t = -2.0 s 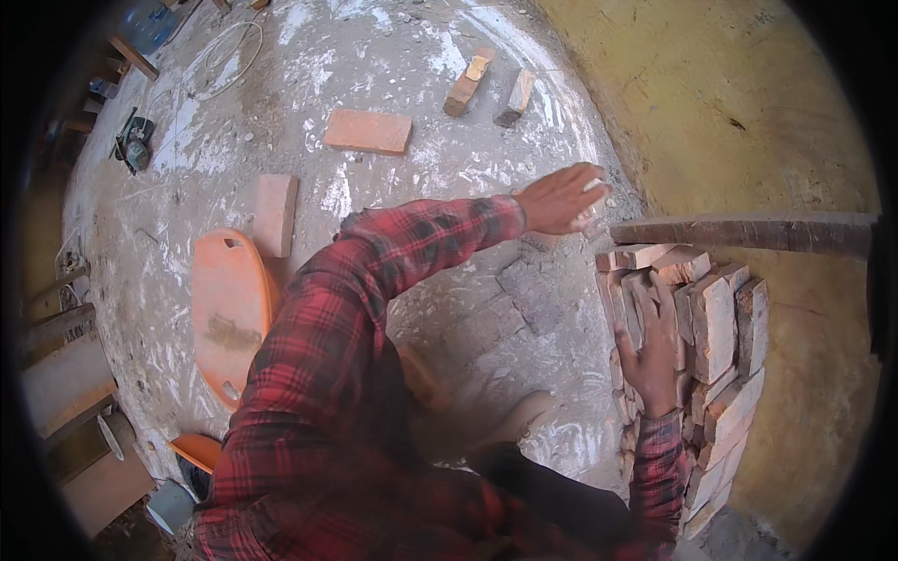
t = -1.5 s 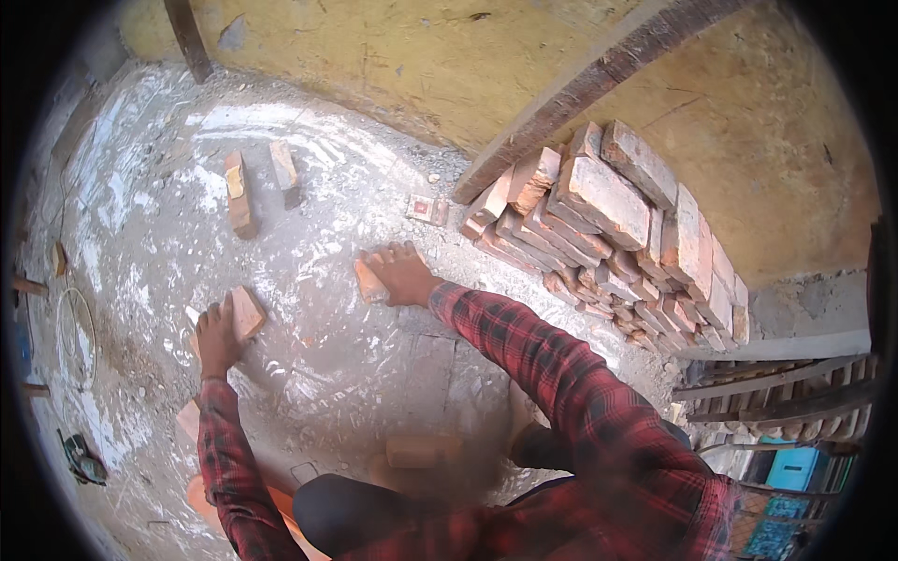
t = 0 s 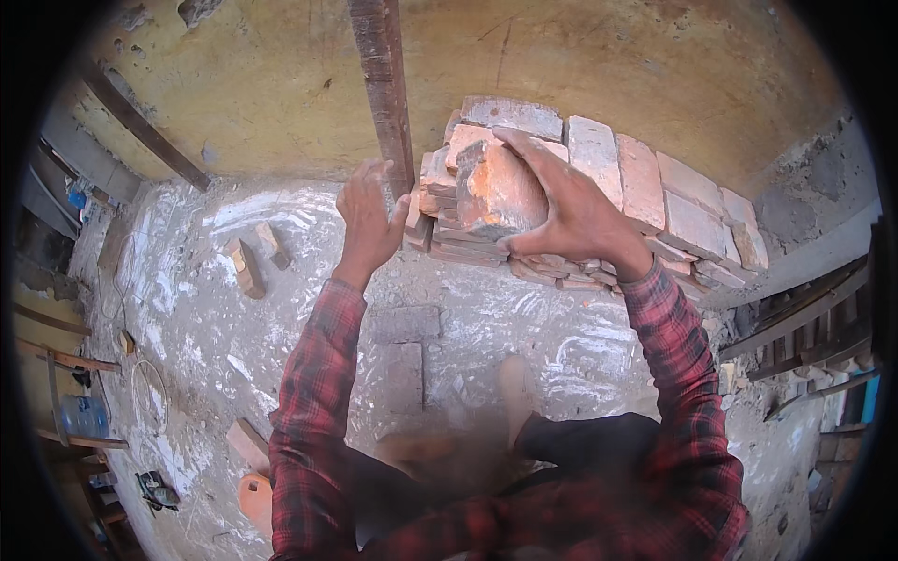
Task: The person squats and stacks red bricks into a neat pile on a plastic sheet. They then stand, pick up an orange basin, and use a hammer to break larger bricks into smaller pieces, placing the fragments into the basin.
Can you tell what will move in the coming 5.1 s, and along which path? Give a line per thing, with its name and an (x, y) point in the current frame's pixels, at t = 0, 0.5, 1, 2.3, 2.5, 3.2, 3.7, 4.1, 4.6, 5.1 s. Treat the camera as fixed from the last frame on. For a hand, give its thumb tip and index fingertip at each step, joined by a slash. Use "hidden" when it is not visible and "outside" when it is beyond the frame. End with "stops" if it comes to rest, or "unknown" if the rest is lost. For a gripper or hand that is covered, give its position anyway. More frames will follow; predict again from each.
chipped orange brick: (498, 188) (526, 113) (498, 106) (509, 99) stops
large pink brick: (251, 446) (251, 446) (248, 442) (519, 148) (521, 148) (509, 148) stops
gray brick: (400, 379) (400, 379) (400, 379) (650, 228) (613, 144) (594, 149) stops
orange-brown brick with broken end: (417, 449) (417, 449) (417, 449) (417, 449) (417, 449) (417, 449) (417, 449) (406, 445) (627, 252) (672, 184)
mottled purple-gray brick: (406, 324) (406, 324) (406, 324) (406, 324) (406, 324) (406, 324) (406, 324) (406, 324) (417, 322) (425, 323)
left hand: (408, 198)/(393, 161) (337, 296)/(331, 273) (262, 430)/(234, 443) (531, 186)/(538, 148) (522, 181)/(524, 130) (483, 135)/(454, 115) (382, 306)/(368, 272) (319, 442)/(314, 435) (406, 335)/(406, 315) (442, 338)/(444, 320)
right hand: (513, 237)/(509, 134) (494, 110)/(488, 78) (460, 152)/(440, 121) (652, 226)/(667, 196) (607, 151)/(640, 144) (602, 150)/(604, 135) (490, 266)/(484, 233) (420, 459)/(389, 430) (621, 234)/(655, 181) (663, 138)/(680, 120)

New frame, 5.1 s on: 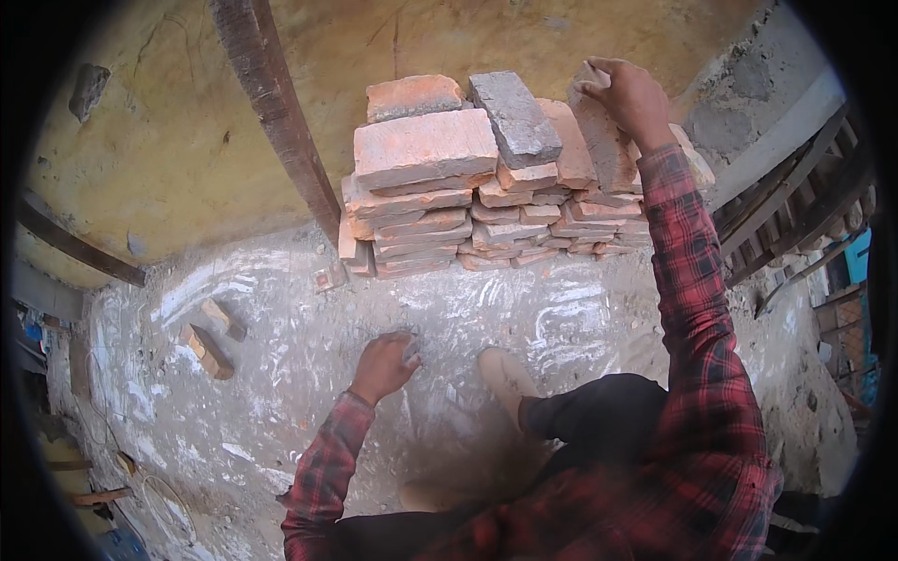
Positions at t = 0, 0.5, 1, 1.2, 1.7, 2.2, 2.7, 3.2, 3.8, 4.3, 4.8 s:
orange-brown brick with broken end: (602, 133) (568, 123) (571, 134) (563, 113) (565, 118) stops
yellow-stained tan brick: (208, 352) (208, 352) (208, 352) (208, 352) (208, 352) (196, 351) (348, 382) (626, 266) (641, 141) (622, 118) (622, 118)
whitish brick: (223, 320) (223, 320) (223, 320) (223, 320) (223, 320) (219, 340) (376, 388) (639, 293) (642, 122) (606, 97) (594, 96)
left hand: (419, 358)/(415, 339) (404, 370)/(400, 352) (402, 382)/(394, 362) (394, 369)/(385, 353) (224, 319)/(206, 342) (224, 335)/(212, 353) (359, 399)/(364, 388) (565, 362)/(532, 285) (429, 451)/(411, 404) (408, 445)/(383, 410) (430, 440)/(404, 400)
right hand: (580, 91)/(593, 68) (575, 118)/(570, 94) (588, 135)/(583, 119) (579, 124)/(572, 109) (596, 210)/(619, 167) (536, 269)/(541, 239) (478, 364)/(461, 349) (659, 300)/(620, 269) (644, 140)/(684, 126) (606, 123)/(635, 86) (638, 105)/(639, 98)

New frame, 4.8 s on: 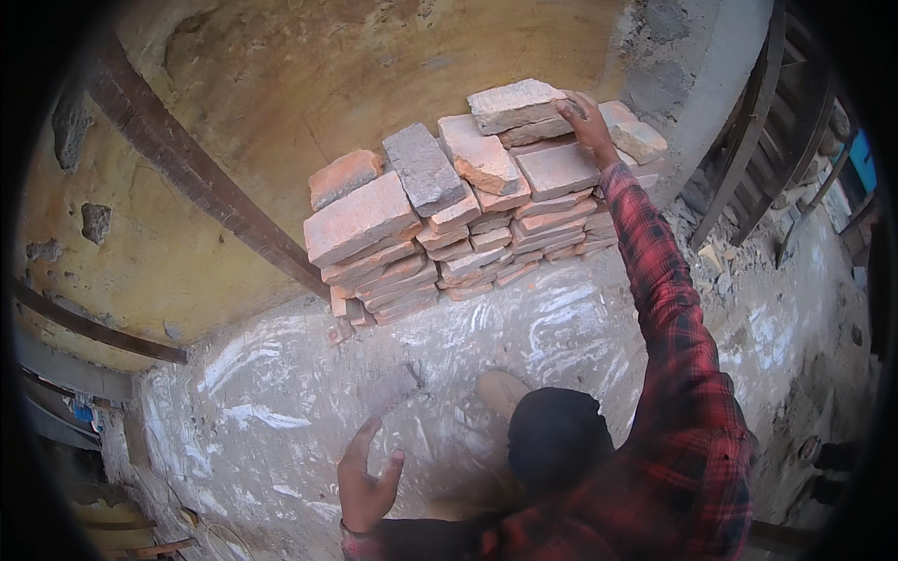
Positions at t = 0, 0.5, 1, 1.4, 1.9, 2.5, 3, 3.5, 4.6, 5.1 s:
mottled purple-gray brick: (391, 386) (391, 386) (391, 386) (391, 386) (391, 386) (561, 317) (606, 106) (606, 106) hidden hidden
whitish brick: (518, 107) (508, 107) (553, 123) (576, 167) (562, 155) (562, 155) (562, 155) (562, 155) hidden hidden
left hand: (400, 455)/(375, 425) (402, 467)/(378, 440) (385, 464)/(361, 440) (391, 462)/(378, 436) (402, 411)/(396, 372) (541, 369)/(530, 305) (392, 461)/(369, 421) (391, 485)/(368, 462) outside outside
right hand: (556, 101)/(564, 90) (527, 121)/(527, 74) (586, 143)/(575, 122) (568, 185)/(566, 150) (564, 205)/(584, 167) (584, 321)/(570, 307) (630, 127)/(659, 112) (611, 127)/(624, 102) (483, 299)/(491, 297) (279, 320)/(298, 311)

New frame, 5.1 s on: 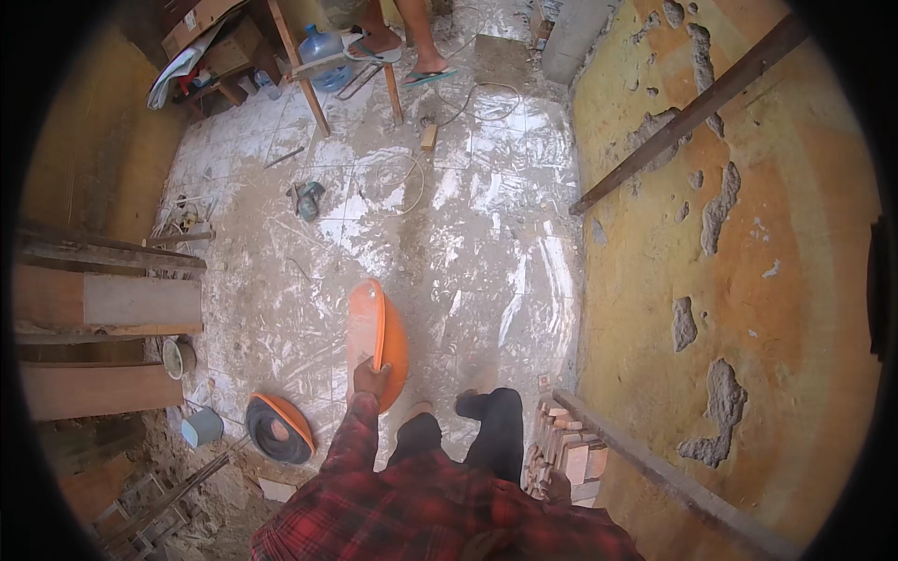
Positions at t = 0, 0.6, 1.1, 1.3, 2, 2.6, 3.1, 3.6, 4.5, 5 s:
orange plastic basin: (376, 344) (577, 133) (580, 17) outside outside outside outside outside outside outside
left hand: (389, 365)/(384, 358) (596, 136)/(576, 121) (490, 125)/(476, 132) (503, 80)/(492, 88) outside outside outside outside outside outside
right hand: (547, 468)/(548, 466) (594, 110)/(598, 118) (588, 15)/(595, 17) outside outside outside outside outside outside outside

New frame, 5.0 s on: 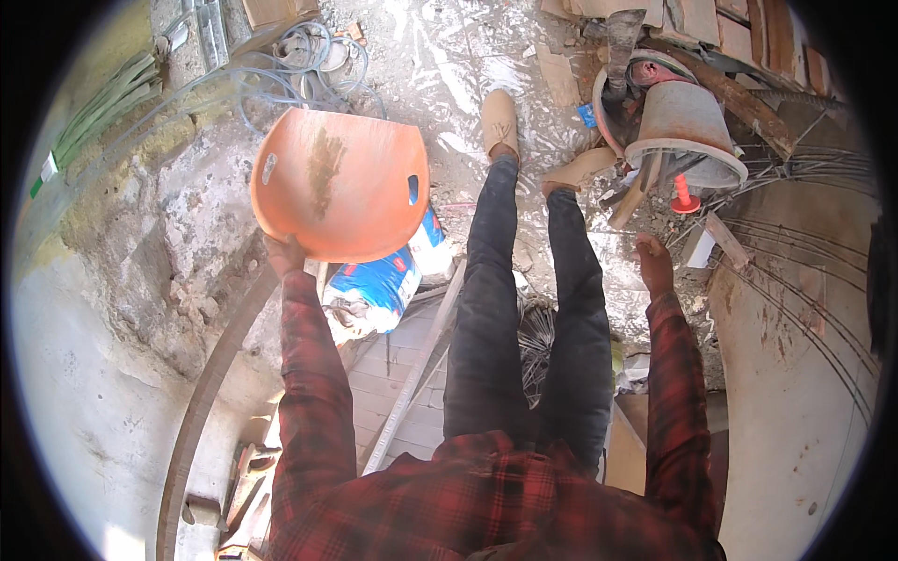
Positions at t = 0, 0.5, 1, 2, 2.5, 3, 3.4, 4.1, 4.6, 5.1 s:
orange plastic basin: (340, 185) (340, 207) (445, 99) (487, 83) stops
mortar-coated beige brick: hidden hidden hidden hidden hidden hidden (657, 113) (484, 105) (487, 84) (487, 84)
left hand: (290, 231)/(266, 228) (285, 233)/(262, 213) (372, 164)/(347, 155) (420, 301)/(420, 294) (457, 326)/(448, 316) (408, 310)/(401, 298) (374, 236)/(370, 227) (379, 227)/(371, 223) (406, 221)/(397, 219) (426, 223)/(417, 224)
right hand: (638, 241)/(635, 236) (624, 230)/(621, 225) (573, 217)/(570, 213) unknown

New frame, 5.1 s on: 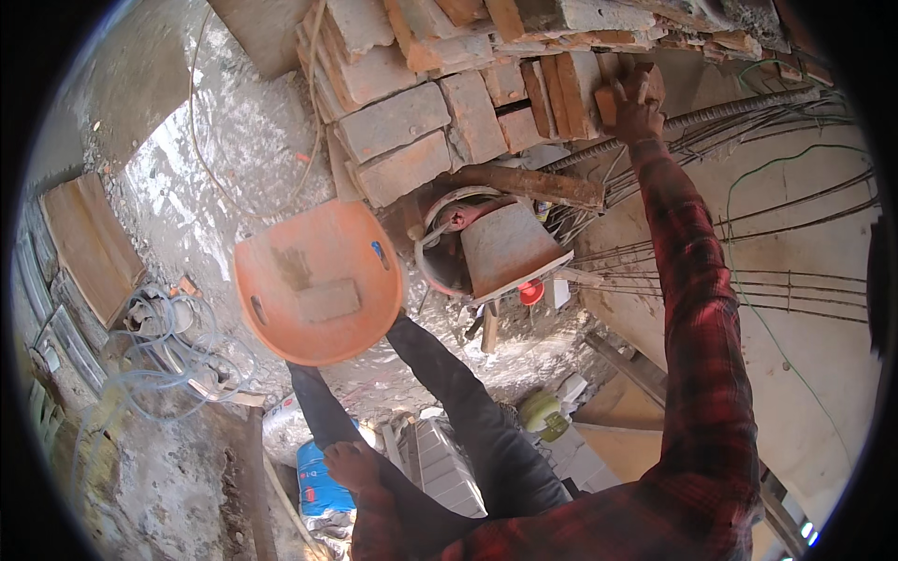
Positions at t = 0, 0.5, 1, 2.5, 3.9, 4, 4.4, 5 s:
orange brick: (645, 84) (615, 77) (575, 107) (315, 324) (330, 315) stops
rough reddish brick: hidden hidden hidden (465, 126) (286, 288) (292, 278) (305, 273) (305, 273)
thin tan brick: hidden hidden hidden (528, 104) (528, 104) (528, 104) (528, 104) (546, 86)
left hand: (355, 445)/(349, 450) (352, 446)/(347, 449) (349, 446)/(344, 447) (336, 451)/(334, 454) (335, 451)/(331, 457) (337, 453)/(333, 459) (331, 451)/(327, 457) (339, 449)/(333, 456)
right hand: (609, 127)/(616, 81) (608, 96)/(617, 58) (598, 112)/(605, 62) (333, 321)/(325, 294) (322, 307)/(303, 255) (319, 291)/(300, 251) (325, 338)/(315, 309) (521, 118)/(553, 109)

